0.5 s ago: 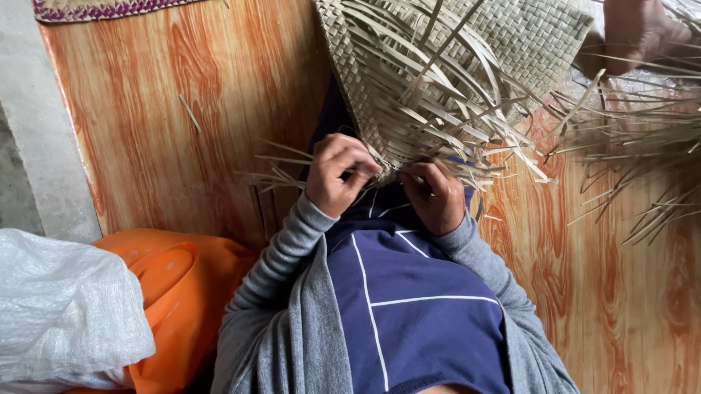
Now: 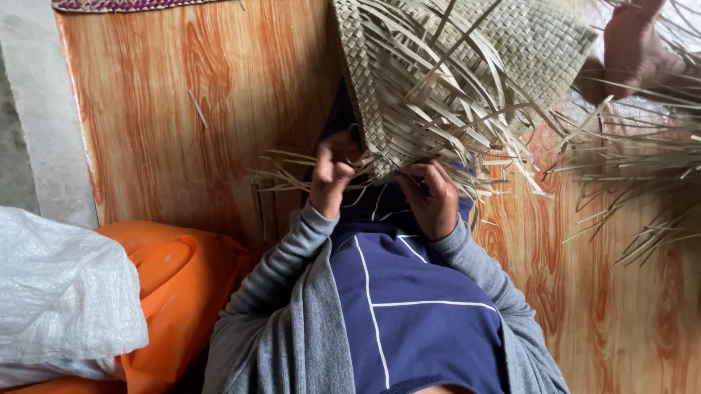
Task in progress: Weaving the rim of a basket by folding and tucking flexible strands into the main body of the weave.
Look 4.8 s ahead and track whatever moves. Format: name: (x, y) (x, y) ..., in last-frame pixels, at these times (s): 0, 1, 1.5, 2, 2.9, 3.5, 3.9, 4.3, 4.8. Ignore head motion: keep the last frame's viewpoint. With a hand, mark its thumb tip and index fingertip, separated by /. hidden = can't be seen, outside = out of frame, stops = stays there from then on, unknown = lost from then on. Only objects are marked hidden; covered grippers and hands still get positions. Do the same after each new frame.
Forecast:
woven straw basket with loose strands: (449, 71) (433, 66) (436, 62) (435, 64) (432, 68) (427, 74) (447, 85) stops
small thin metal tool: hidden hidden hidden hidden hidden (484, 213) (624, 322) (394, 174) (392, 170)
left hand: (352, 159)/(346, 139) (391, 162)/(363, 137) (370, 142)/(367, 146) (383, 147)/(372, 150) (368, 134)/(355, 155) (369, 145)/(346, 126) (399, 163)/(391, 149) (379, 166)/(386, 162) (370, 158)/(370, 159)
right hand: (397, 173)/(403, 170) (379, 173)/(385, 164) (381, 171)/(384, 161) (388, 168)/(386, 167) (454, 208)/(457, 207) (472, 221)/(476, 216) (544, 269)/(549, 274) (409, 179)/(416, 179) (403, 179)/(411, 173)

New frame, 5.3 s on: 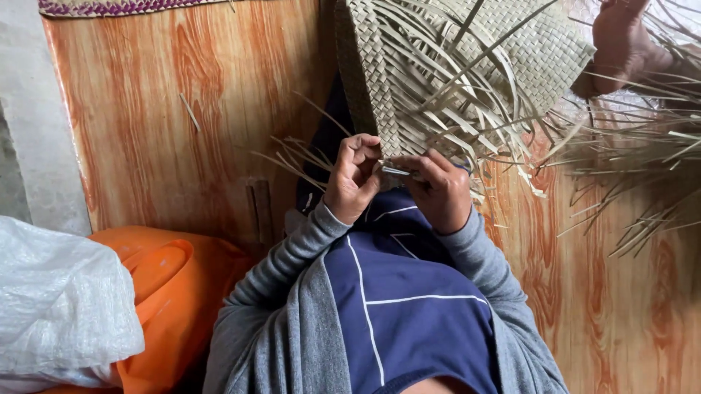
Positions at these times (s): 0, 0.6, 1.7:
woven straw basket with loose strands: (455, 71) (448, 68) (437, 80)
small thin metal tool: (395, 171) (378, 159) (387, 178)
left hand: (381, 171)/(373, 144) (391, 169)/(380, 143) (379, 174)/(390, 171)
right hand: (396, 172)/(397, 164) (393, 147)/(387, 143) (397, 191)/(407, 181)

